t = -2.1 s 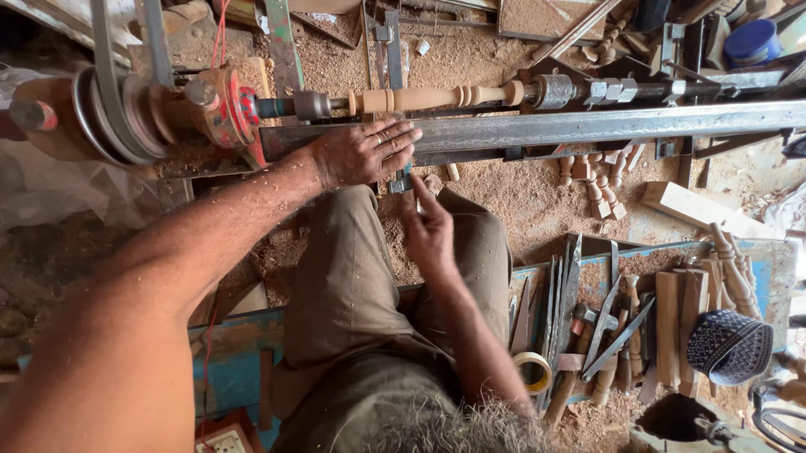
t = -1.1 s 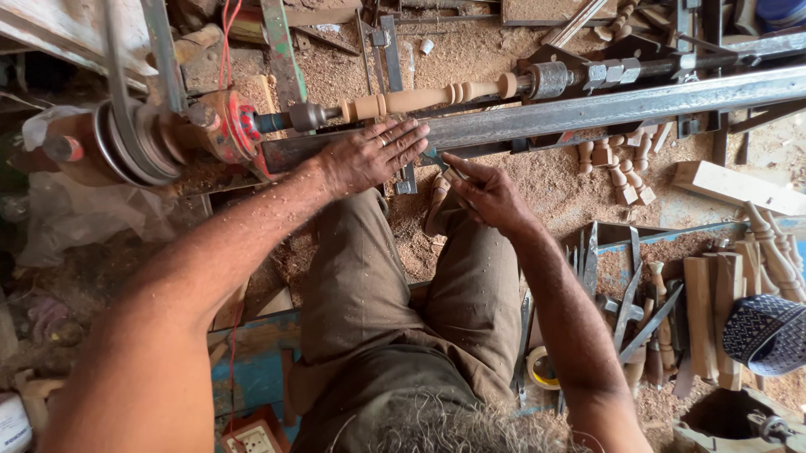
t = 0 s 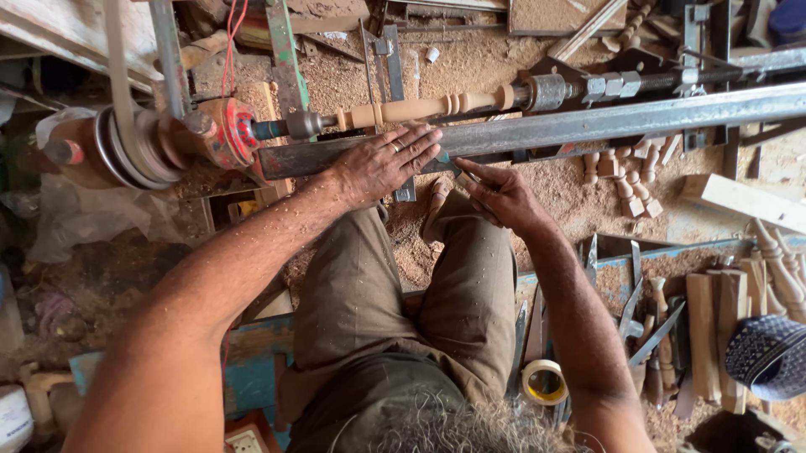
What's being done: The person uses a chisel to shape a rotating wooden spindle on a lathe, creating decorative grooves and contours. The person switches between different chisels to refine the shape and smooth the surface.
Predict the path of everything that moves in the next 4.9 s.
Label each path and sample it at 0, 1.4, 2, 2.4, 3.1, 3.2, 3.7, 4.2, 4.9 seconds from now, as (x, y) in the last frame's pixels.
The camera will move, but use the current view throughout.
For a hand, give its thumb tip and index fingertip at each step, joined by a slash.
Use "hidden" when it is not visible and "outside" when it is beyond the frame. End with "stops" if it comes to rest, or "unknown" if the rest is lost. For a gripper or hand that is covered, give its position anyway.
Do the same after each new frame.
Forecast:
chisel with teal blade and pale handle: (443, 157) (418, 171) (397, 180) (374, 192) (362, 194) (362, 194) (373, 184) (392, 186) (353, 189)
left hand: (405, 164)/(437, 145) (385, 168)/(414, 155) (381, 163)/(397, 156) (372, 169)/(379, 158) (368, 169)/(380, 156) (366, 169)/(381, 156) (365, 172)/(384, 156) (365, 172)/(391, 160) (339, 182)/(362, 165)
right hand: (465, 183)/(457, 161) (436, 203)/(432, 177) (395, 215)/(400, 189) (362, 219)/(380, 190) (349, 218)/(370, 190) (350, 219)/(370, 189) (367, 220)/(379, 190) (405, 213)/(409, 184) (339, 224)/(358, 195)

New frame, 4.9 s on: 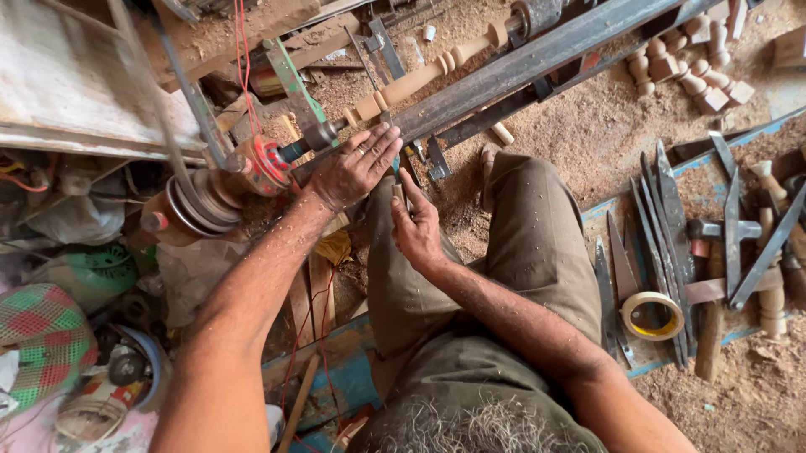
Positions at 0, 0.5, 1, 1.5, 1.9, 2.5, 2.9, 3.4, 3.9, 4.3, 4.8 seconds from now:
chisel with teal blade and pale handle: (395, 164) (399, 160) (418, 150) (428, 135) (411, 152) (408, 171) (450, 136) (451, 131) (435, 149) (442, 161) (407, 165)
left hand: (381, 161)/(397, 137) (377, 161)/(399, 136) (378, 154)/(410, 129) (386, 149)/(414, 125) (391, 152)/(406, 129) (399, 160)/(418, 142) (420, 148)/(447, 120) (421, 135)/(448, 114) (428, 133)/(436, 116) (423, 154)/(434, 138) (392, 160)/(407, 137)
right hand: (393, 200)/(403, 168) (400, 197)/(407, 166) (435, 178)/(428, 155) (453, 157)/(439, 136) (419, 186)/(416, 159) (414, 201)/(411, 169) (472, 150)/(459, 131) (475, 146)/(461, 127) (446, 175)/(441, 152) (453, 194)/(462, 157) (411, 201)/(418, 171)

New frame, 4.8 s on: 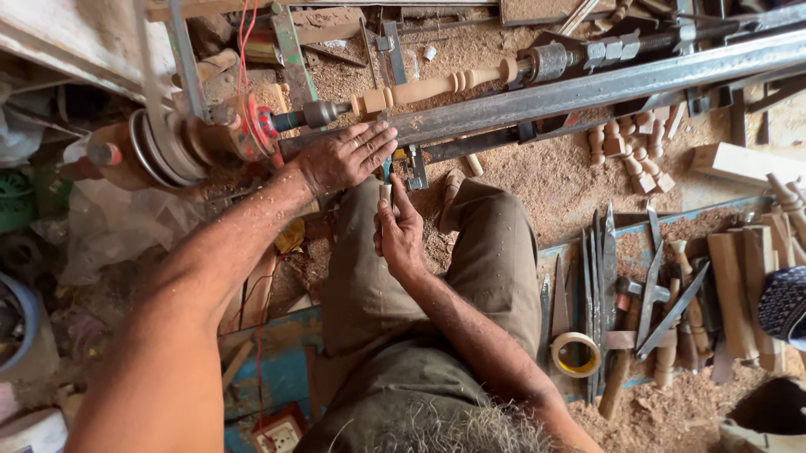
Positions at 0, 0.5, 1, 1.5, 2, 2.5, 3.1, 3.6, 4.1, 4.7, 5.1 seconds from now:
chisel with teal blade and pale handle: (387, 167) (384, 164) (400, 158) (407, 154) (376, 165) (416, 163) (423, 145) (433, 156) (474, 133) (470, 131) (466, 132)
left hand: (374, 158)/(393, 140) (369, 157)/(391, 139) (370, 156)/(400, 137) (373, 156)/(401, 136) (373, 153)/(385, 137) (383, 169)/(418, 144) (396, 141)/(418, 127) (405, 153)/(426, 140) (430, 132)/(465, 121) (433, 132)/(456, 120) (431, 135)/(453, 123)
right hand: (383, 203)/(395, 175) (381, 200)/(391, 173) (407, 193)/(409, 167) (418, 187)/(415, 163) (365, 199)/(383, 171) (439, 195)/(434, 168) (448, 168)/(440, 147) (452, 176)/(448, 154) (498, 156)/(491, 134) (492, 151)/(484, 134) (488, 154)/(480, 134)

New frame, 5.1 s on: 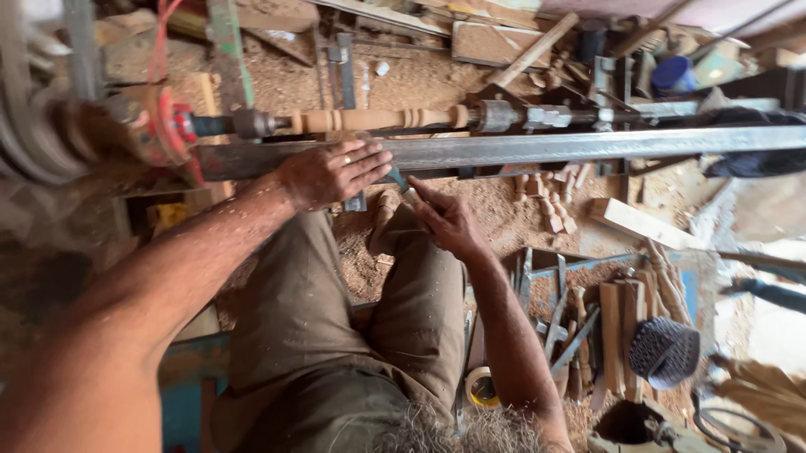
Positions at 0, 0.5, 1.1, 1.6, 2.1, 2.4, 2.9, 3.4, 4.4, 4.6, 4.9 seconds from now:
chisel with teal blade and pale handle: (397, 176) (393, 174) (382, 180) (354, 195) (366, 194) (371, 189) (337, 199) (325, 213) (290, 194) (292, 193) (306, 194)
left hand: (362, 172)/(385, 165) (363, 175)/(383, 162) (360, 172)/(373, 164) (349, 173)/(358, 166) (327, 180)/(356, 170) (323, 176)/(352, 164) (325, 181)/(341, 164) (310, 195)/(326, 182) (283, 185)/(300, 166) (282, 185)/(301, 166) (278, 188)/(310, 169)
right hand: (416, 203)/(411, 179) (413, 203)/(406, 179) (398, 211)/(396, 184) (356, 228)/(363, 200) (380, 229)/(378, 205) (387, 216)/(383, 188) (337, 233)/(347, 203) (323, 250)/(344, 215) (264, 226)/(295, 199) (268, 228)/(298, 200) (293, 232)/(315, 200)

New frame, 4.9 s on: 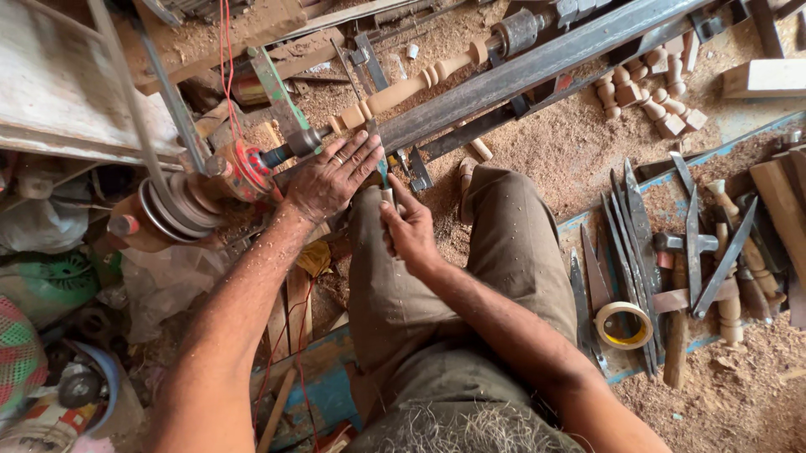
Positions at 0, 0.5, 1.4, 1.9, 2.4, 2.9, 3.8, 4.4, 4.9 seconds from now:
chisel with teal blade and pale handle: (383, 170) (423, 166) (420, 150) (413, 144) (411, 142) (414, 140) (415, 143) (406, 149) (406, 154)
left hand: (358, 173)/(377, 146) (390, 169)/(418, 134) (411, 165)/(414, 129) (403, 143)/(411, 121) (403, 141)/(416, 117) (405, 142)/(421, 113) (408, 138)/(422, 112) (410, 139)/(416, 120) (413, 136)/(413, 120)
right hand: (383, 207)/(393, 175) (440, 193)/(432, 168) (416, 191)/(427, 158) (407, 184)/(418, 156) (405, 182)/(417, 154) (405, 180)/(420, 151) (406, 180)/(422, 151) (399, 182)/(419, 152) (399, 187)/(415, 154)

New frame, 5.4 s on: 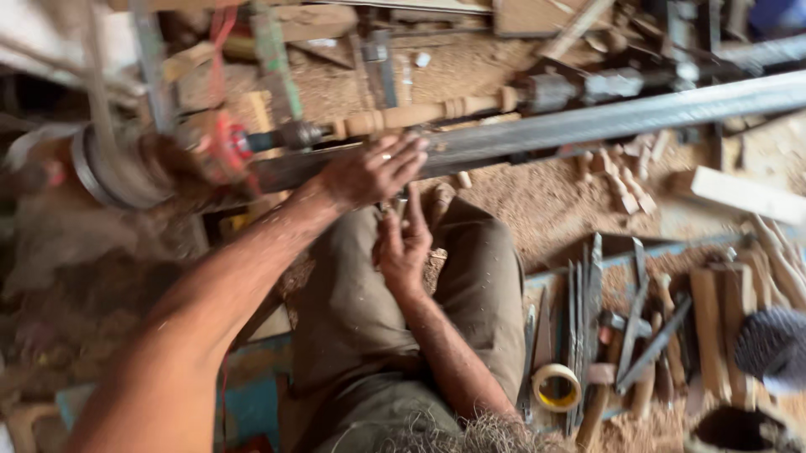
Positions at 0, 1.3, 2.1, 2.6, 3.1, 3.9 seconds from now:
chisel with teal blade and pale handle: (401, 191) (627, 437) (613, 439) stops
long flat dark steel chisel: (514, 359) (514, 359) (502, 367) (541, 405) hidden hidden
left hand: (407, 165)/(418, 151) (339, 335)/(309, 304) (331, 380)/(321, 359) (310, 351)/(303, 324) (313, 358)/(308, 329) (267, 389)/(265, 374)
right hand: (389, 214)/(412, 183) (611, 447)/(621, 442) (515, 452)/(526, 449) outside outside outside

